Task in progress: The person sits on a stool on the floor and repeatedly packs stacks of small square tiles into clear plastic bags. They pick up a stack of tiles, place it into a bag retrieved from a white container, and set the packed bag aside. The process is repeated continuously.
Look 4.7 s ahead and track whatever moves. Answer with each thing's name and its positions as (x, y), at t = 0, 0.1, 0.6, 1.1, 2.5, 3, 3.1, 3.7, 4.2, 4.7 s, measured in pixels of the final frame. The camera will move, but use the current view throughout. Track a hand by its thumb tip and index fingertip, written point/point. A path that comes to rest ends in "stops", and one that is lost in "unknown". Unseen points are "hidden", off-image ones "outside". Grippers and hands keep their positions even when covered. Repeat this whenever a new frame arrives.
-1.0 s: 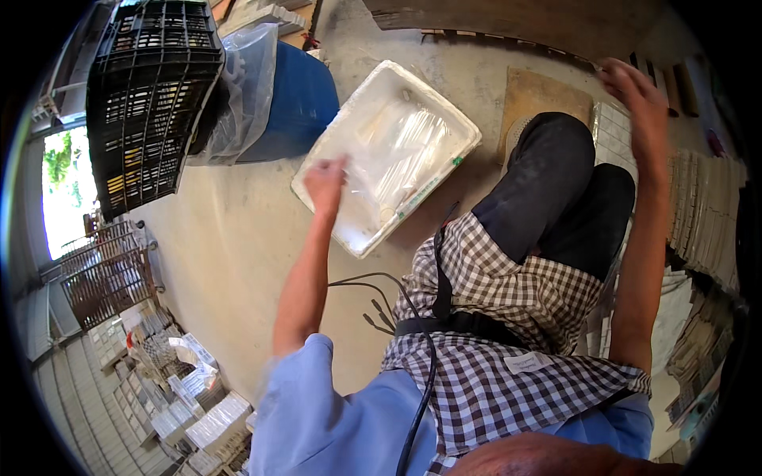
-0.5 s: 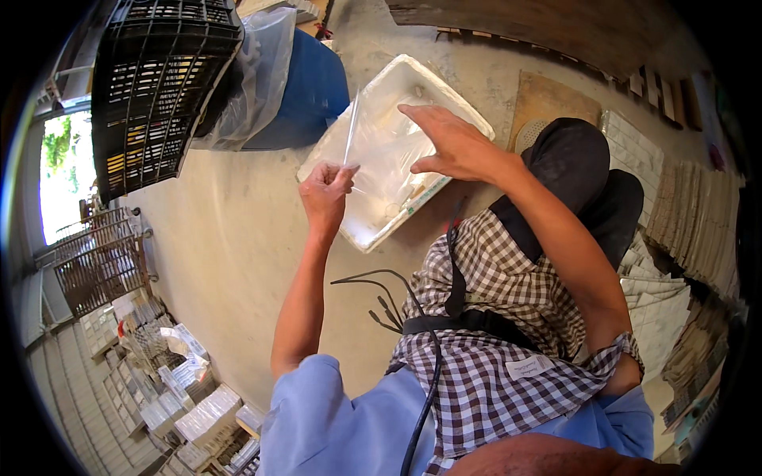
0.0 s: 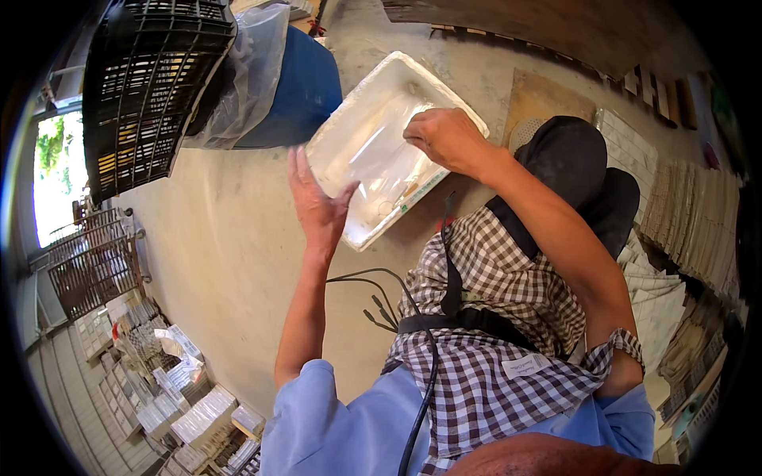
clear plastic sheet: (379, 161) (385, 158) (417, 132) (595, 61) (623, 173) (614, 166) (616, 168) (618, 164) (618, 163) (628, 167)
left hand: (354, 173)/(318, 148) (383, 176)/(354, 133) (354, 133)/(354, 129) (484, 4)/(479, 1) (604, 150)/(602, 151) (600, 121)/(596, 120) (601, 118)/(597, 117) (596, 117)/(593, 116) (593, 120)/(590, 120) (616, 105)/(609, 99)
right hand: (413, 139)/(415, 134) (411, 147)/(413, 142) (492, 78)/(488, 70) (666, 68)/(660, 61) (659, 188)/(656, 193) (661, 171)/(661, 177) (660, 171)/(661, 178) (657, 164)/(660, 170) (657, 165)/(658, 166) (656, 171)/(657, 172)

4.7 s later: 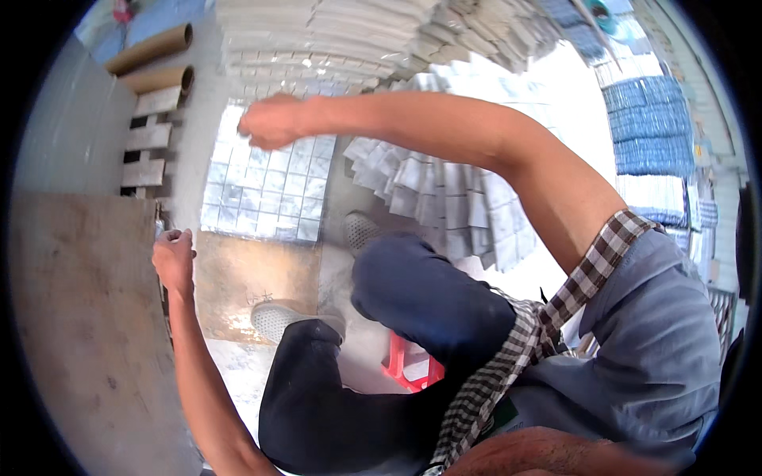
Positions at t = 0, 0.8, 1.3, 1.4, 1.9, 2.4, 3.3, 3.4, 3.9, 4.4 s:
white marble mosaic tile sheet: (524, 125) (451, 132) (463, 127) (470, 125) (516, 111) (577, 72) (255, 164) (258, 159) (255, 164) (259, 166)
left hand: (189, 230)/(184, 234) (302, 190)/(291, 193) (310, 179)/(298, 180) (311, 178)/(301, 179) (381, 151)/(370, 142) (424, 137)/(393, 121) (289, 198)/(287, 199) stops
right hand: (257, 143)/(257, 135) (479, 70)/(474, 74) (495, 64)/(487, 63) (500, 61)/(492, 62) (549, 41)/(538, 41) unknown

